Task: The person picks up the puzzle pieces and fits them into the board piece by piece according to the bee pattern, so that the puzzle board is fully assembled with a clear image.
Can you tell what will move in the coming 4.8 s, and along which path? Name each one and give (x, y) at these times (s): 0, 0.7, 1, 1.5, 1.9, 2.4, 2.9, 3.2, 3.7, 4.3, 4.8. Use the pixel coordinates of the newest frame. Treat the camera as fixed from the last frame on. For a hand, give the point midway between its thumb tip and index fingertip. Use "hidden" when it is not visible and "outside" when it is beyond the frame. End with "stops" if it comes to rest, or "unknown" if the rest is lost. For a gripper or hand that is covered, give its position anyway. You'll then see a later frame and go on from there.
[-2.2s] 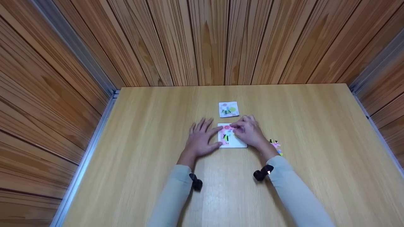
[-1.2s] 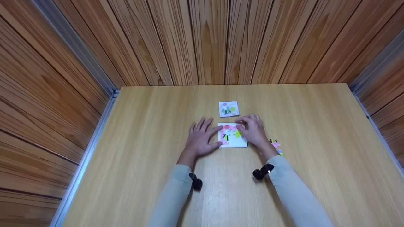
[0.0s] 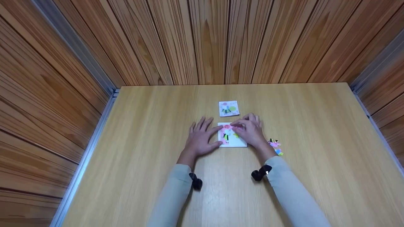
right hand: (235, 127) (236, 127) (236, 125) (240, 126) (239, 127) (239, 126) (239, 127) (239, 127) (245, 123) (254, 127) (268, 132)

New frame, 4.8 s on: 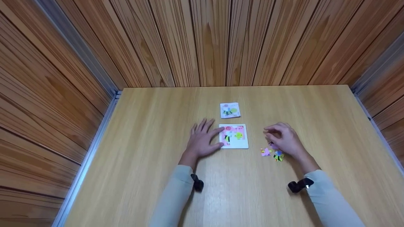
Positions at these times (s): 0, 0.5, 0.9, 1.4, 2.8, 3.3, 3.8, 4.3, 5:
yellow and black striped puzzle piece with blue wing: (278, 156) (278, 156) (278, 156) (279, 156) (274, 148) (265, 141) (254, 137) (242, 136) (235, 136)
right hand: (269, 133) (278, 142) (281, 152) (279, 158) (275, 150) (266, 143) (256, 138) (244, 137) (235, 137)

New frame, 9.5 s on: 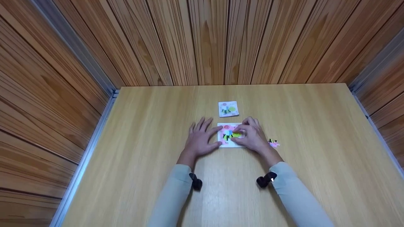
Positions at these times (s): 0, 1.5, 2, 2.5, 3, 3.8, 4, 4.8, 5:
right hand: (236, 136) (233, 134) (233, 134) (233, 134) (235, 131) (256, 137) (260, 141) (266, 151) (267, 151)

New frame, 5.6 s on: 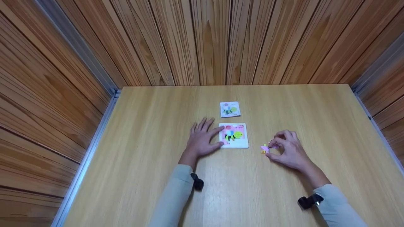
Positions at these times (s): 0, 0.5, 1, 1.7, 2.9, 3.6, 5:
pink puzzle piece with orange-yellow marking: (264, 149) (259, 147) (251, 143) (241, 142) stops
right hand: (271, 152) (266, 149) (256, 145) (247, 144) (245, 141) (247, 140) (277, 144)

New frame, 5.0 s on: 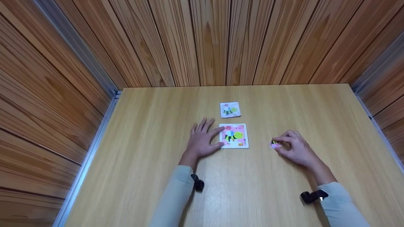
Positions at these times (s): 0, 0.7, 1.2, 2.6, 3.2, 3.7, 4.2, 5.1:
pink puzzle piece with black bee stripes: (275, 144) (273, 142) (260, 141) (235, 143) stops
right hand: (277, 145) (275, 144) (262, 143) (236, 143) stops

